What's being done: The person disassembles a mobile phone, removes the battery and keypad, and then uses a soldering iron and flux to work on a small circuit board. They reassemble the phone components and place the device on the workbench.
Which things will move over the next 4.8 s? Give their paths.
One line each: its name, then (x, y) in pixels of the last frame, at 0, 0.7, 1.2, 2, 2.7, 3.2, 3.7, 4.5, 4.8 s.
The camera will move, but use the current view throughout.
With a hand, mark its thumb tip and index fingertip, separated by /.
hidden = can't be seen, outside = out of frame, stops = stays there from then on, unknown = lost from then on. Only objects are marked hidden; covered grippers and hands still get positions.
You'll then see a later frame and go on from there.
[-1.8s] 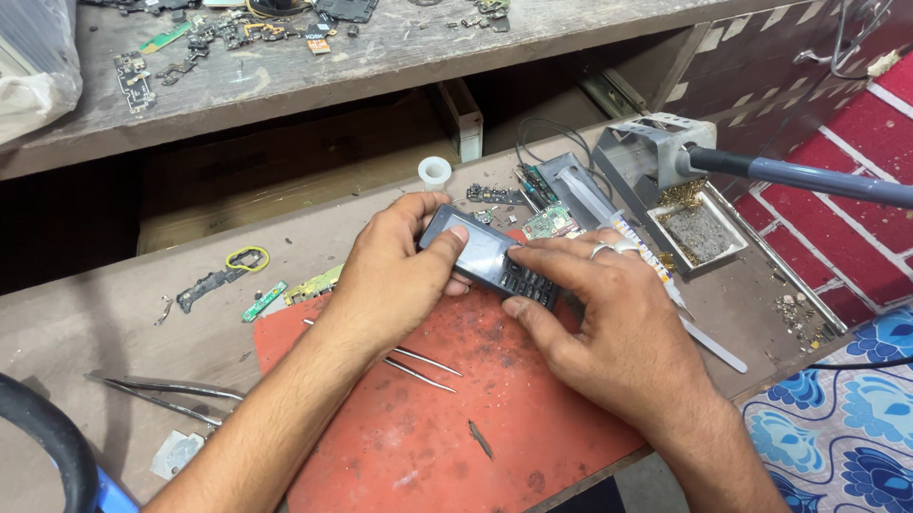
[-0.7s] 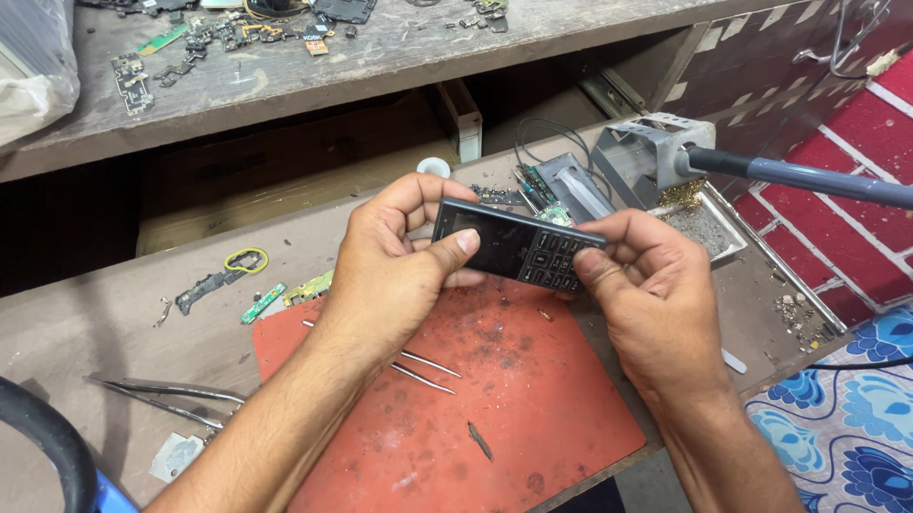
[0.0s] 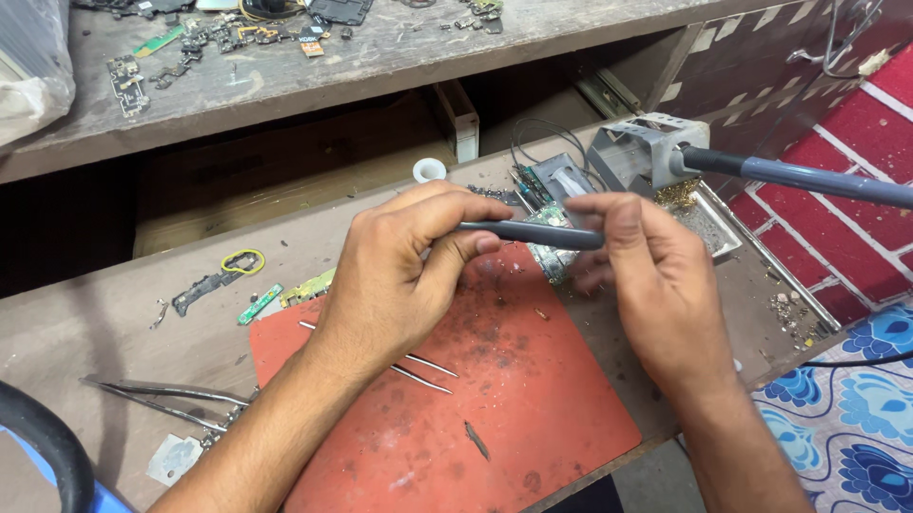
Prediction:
black keypad mobile phone: (525, 234) (515, 238) (520, 225) (513, 222) (503, 222) (464, 199) (464, 202) (469, 202) (476, 202)
dark phone back cover: (566, 182) (566, 182) (566, 182) (566, 182) (566, 182) (566, 182) (575, 204) (602, 204) (631, 164)
flux paste syringe: (576, 185) (576, 185) (576, 185) (576, 185) (576, 185) (614, 226) (621, 221) (638, 241) (646, 250)
left hand: (489, 236)/(499, 212) (499, 260)/(503, 196) (481, 233)/(489, 209) (456, 220)/(467, 198) (457, 214)/(451, 184) (435, 197)/(433, 175) (439, 203)/(434, 176) (438, 203)/(436, 176) (443, 202)/(451, 170)
right hand: (616, 207)/(572, 214) (578, 231)/(571, 204) (568, 251)/(567, 213) (577, 243)/(575, 213) (623, 225)/(650, 177) (613, 245)/(633, 216) (624, 242)/(612, 229) (643, 228)/(646, 226) (712, 202)/(695, 214)

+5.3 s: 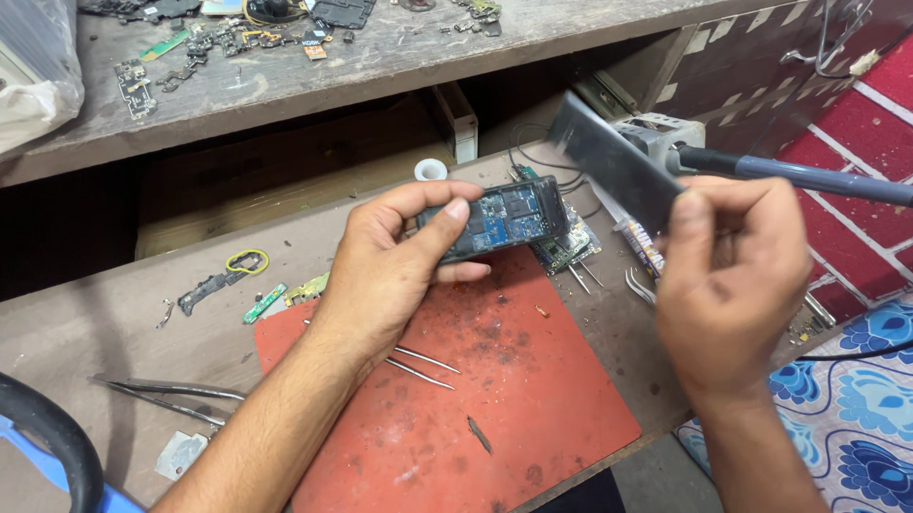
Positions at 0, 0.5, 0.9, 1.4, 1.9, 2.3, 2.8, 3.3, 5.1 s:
black keypad mobile phone: (492, 219) (486, 238) (499, 240) (507, 241) (513, 239) (519, 233) (526, 236) (545, 222) outside
dark phone back cover: (618, 164) (507, 205) (548, 187) (527, 229) (514, 237) (520, 230) (526, 234) (546, 219) hidden
left hand: (461, 202)/(483, 192) (460, 197)/(476, 221) (471, 220)/(493, 214) (436, 202)/(478, 198) (464, 222)/(482, 196) (468, 223)/(487, 191) (480, 224)/(488, 206) (508, 227)/(509, 199) (550, 3)/outside
right hand: (690, 203)/(696, 209) (553, 279)/(565, 244) (565, 212)/(581, 203) (534, 254)/(512, 192) (513, 284)/(509, 209) (571, 219)/(575, 183) (578, 221)/(568, 195) (605, 214)/(602, 197) (605, 248)/(634, 188)

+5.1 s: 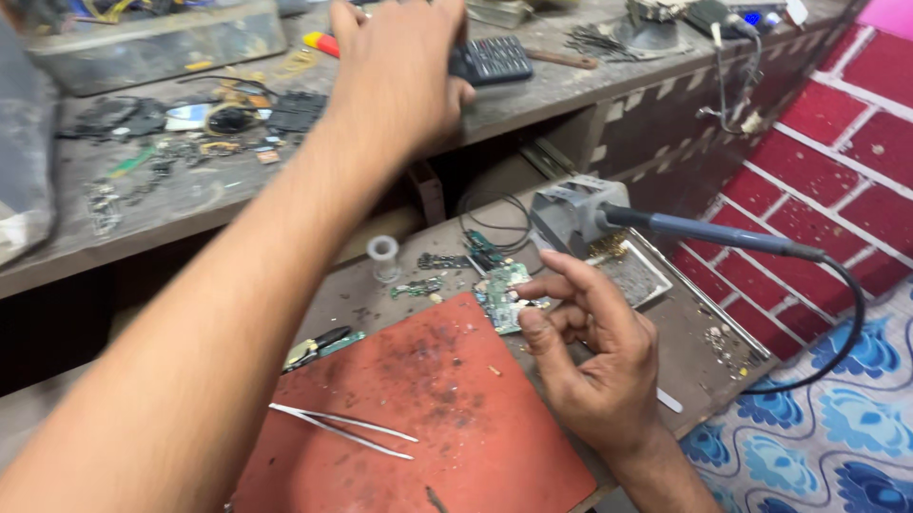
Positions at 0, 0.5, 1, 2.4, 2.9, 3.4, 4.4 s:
small green charging-port circuit board: (417, 288) (417, 288) (417, 288) hidden (435, 352) (437, 355) hidden
blue-gray soldering iron: (699, 229) (699, 229) (699, 229) (699, 229) (699, 229) (699, 229) (763, 233)
right hand: (528, 311)/(546, 254) (539, 308)/(563, 252) (533, 312)/(542, 281) (516, 319)/(515, 313) (510, 324)/(512, 314) (512, 321)/(516, 307) (713, 222)/(704, 215)

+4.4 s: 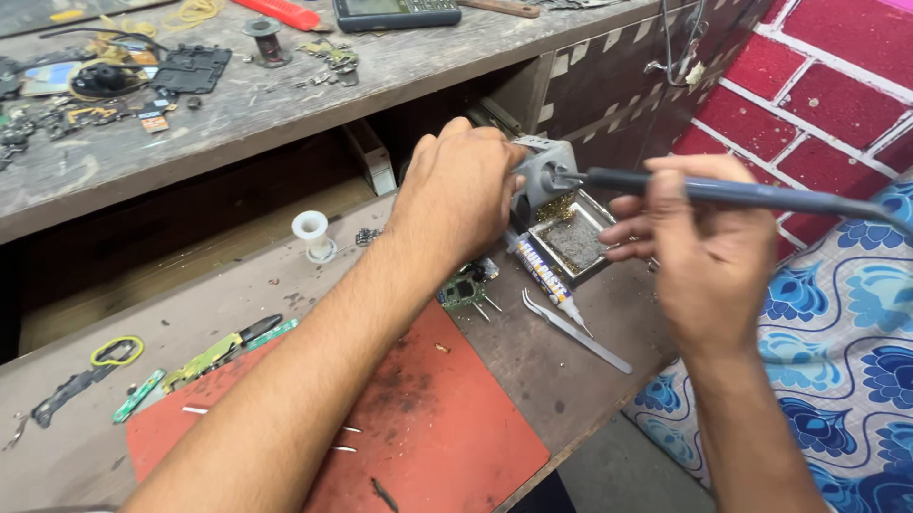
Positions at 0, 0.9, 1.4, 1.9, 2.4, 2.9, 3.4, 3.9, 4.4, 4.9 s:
blue-gray soldering iron: (713, 190) (669, 238) (676, 235) (673, 239) (661, 247) (677, 240) (724, 248) (603, 258) (539, 275) (543, 276)
white solder wire spool: (314, 237) (314, 237) (314, 237) (314, 237) (314, 237) (314, 237) (313, 239) (312, 241) (334, 260) (358, 272)
left hand: (520, 179)/(517, 164) (524, 180)/(517, 161) (524, 182)/(511, 173) (525, 182)/(511, 176) (523, 182)/(511, 175) (525, 184)/(514, 175) (459, 160)/(466, 139) (309, 266)/(301, 200) (328, 285)/(335, 223) (346, 306)/(348, 219)
right hand: (663, 180)/(655, 174) (601, 211)/(601, 199) (616, 210)/(601, 205) (619, 211)/(592, 215) (606, 214)/(585, 214) (624, 209)/(601, 213) (704, 214)/(657, 222) (598, 217)/(553, 232) (499, 266)/(487, 265) (507, 268)/(496, 271)

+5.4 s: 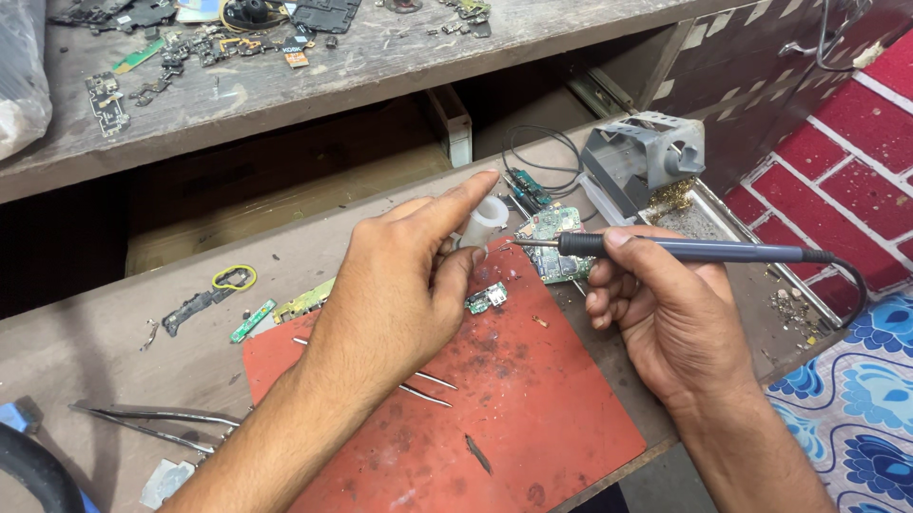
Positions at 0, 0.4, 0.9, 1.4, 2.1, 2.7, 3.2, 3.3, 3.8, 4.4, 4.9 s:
white solder wire spool: (484, 222) (481, 221) (480, 222) (481, 222) (479, 221) (481, 221) (473, 218) (450, 213) (395, 218) stops
left hand: (467, 256)/(488, 169) (464, 252)/(485, 164) (466, 255)/(486, 170) (465, 255)/(482, 169) (468, 256)/(481, 170) (467, 254)/(483, 169) (458, 249)/(475, 166) (444, 240)/(450, 171) (404, 235)/(388, 161) (467, 306)/(477, 298) (493, 325)/(457, 281)

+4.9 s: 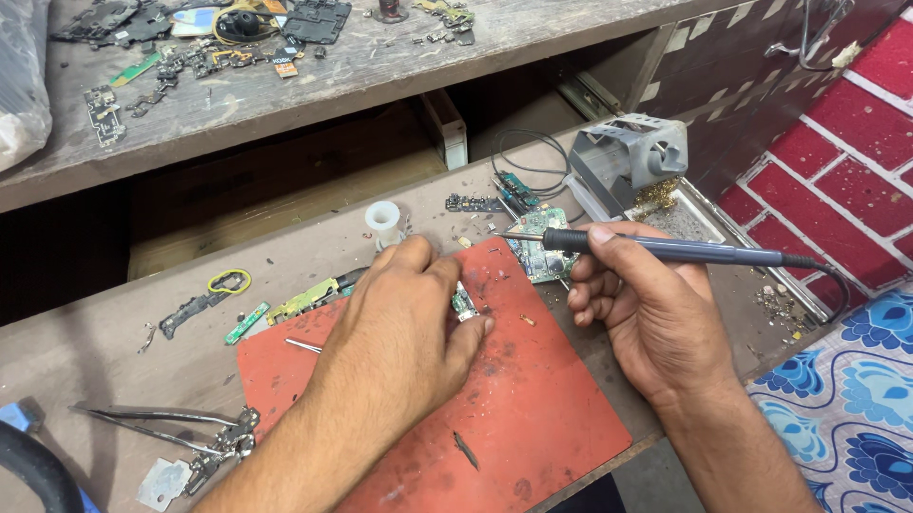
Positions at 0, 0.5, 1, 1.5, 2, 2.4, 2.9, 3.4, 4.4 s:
small green charging-port circuit board: (462, 301) (490, 307) (475, 302) stops
blue-gray soldering iron: (655, 248) (657, 250) (657, 250) (657, 253) (657, 254) (658, 256) (659, 270) (661, 281) (663, 317)
metal tweezers with dark handle: (304, 345) (304, 345) (402, 379) (397, 332) (407, 292) (418, 259) (437, 246) (442, 253) (435, 250)
left hand: (481, 328)/(446, 285) (478, 320)/(477, 297) (406, 323)/(422, 311) (357, 355)/(392, 327) (405, 325)/(410, 299) (437, 297)/(425, 285) (466, 274)/(455, 267) (467, 278)/(457, 265) (458, 275)/(452, 268)
right hand: (608, 237)/(587, 238) (608, 238)/(589, 237) (609, 239)/(587, 238) (610, 238)/(587, 239) (609, 242)/(588, 240) (605, 244)/(590, 241) (582, 265)/(573, 250) (572, 281)/(563, 261) (563, 318)/(554, 293)

